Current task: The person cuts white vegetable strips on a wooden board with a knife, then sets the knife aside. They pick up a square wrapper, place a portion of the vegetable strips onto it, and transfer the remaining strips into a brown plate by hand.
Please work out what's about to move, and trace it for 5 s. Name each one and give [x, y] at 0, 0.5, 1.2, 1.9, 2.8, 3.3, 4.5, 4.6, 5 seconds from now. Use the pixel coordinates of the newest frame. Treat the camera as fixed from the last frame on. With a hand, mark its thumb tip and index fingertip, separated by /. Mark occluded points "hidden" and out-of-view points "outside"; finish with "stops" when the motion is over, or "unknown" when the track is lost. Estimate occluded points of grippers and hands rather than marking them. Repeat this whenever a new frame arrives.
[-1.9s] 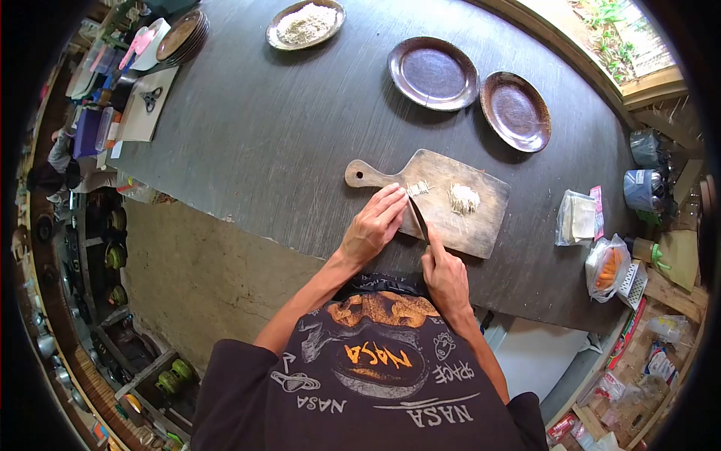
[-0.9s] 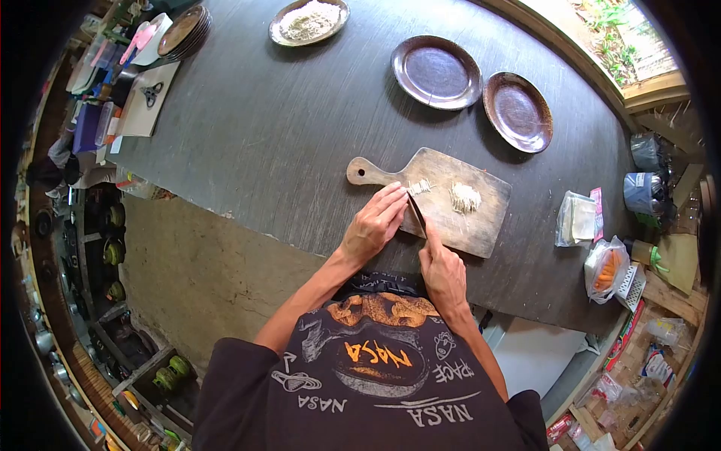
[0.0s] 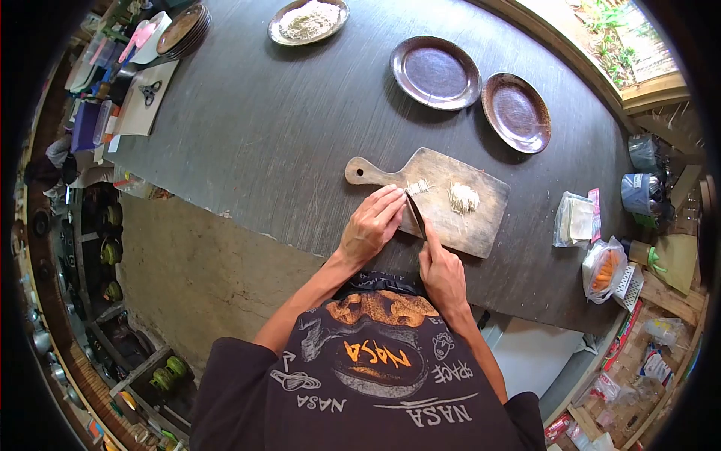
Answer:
kitchen knife with dark blade: [418, 216] [418, 214] [449, 212] [435, 211] [430, 210] [430, 212] [428, 210] stops
small bunch of white vegetable strips: [419, 186] [424, 187] [456, 195] hidden hidden hidden hidden hidden hidden
left hand: [399, 209]/[402, 194] [400, 207]/[403, 194] [402, 204]/[406, 192] [415, 205]/[419, 190] [411, 195]/[415, 182] stops
right hand: [423, 247]/[428, 213] [426, 245]/[430, 211] [440, 240]/[459, 210] [436, 239]/[447, 205] [434, 240]/[440, 204] [435, 243]/[441, 211] [431, 242]/[438, 208] [431, 243]/[438, 209] [430, 237]/[436, 203]

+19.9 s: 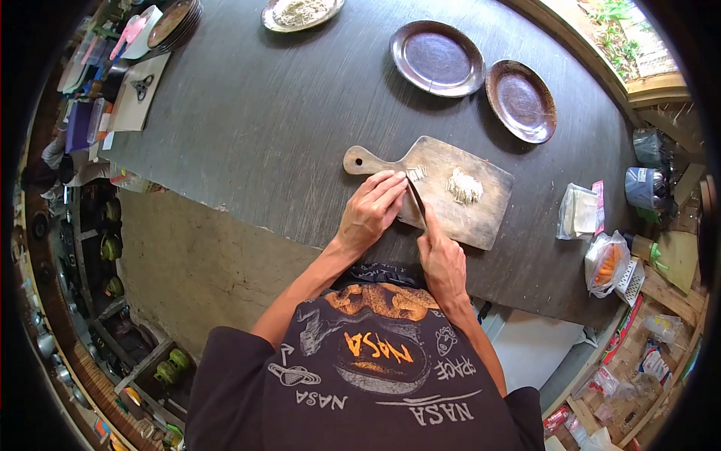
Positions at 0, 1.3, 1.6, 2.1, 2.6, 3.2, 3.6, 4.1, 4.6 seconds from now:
kitchen knife with dark blade: [419, 203] [417, 201] [418, 202] [417, 202] [417, 205] [417, 203] [424, 200] [443, 201] [429, 203]
left hand: [401, 196]/[404, 179] [398, 195]/[403, 179] [399, 193]/[403, 178] [396, 196]/[401, 179] [396, 197]/[401, 180] [396, 197]/[401, 181] [397, 196]/[403, 181] [412, 193]/[420, 179] [407, 193]/[416, 177]
right hand: [423, 236]/[429, 199] [422, 232]/[427, 196] [422, 233]/[427, 196] [421, 232]/[426, 196] [421, 235]/[426, 198] [422, 234]/[428, 198] [425, 228]/[435, 192] [442, 231]/[453, 198] [431, 233]/[440, 198]

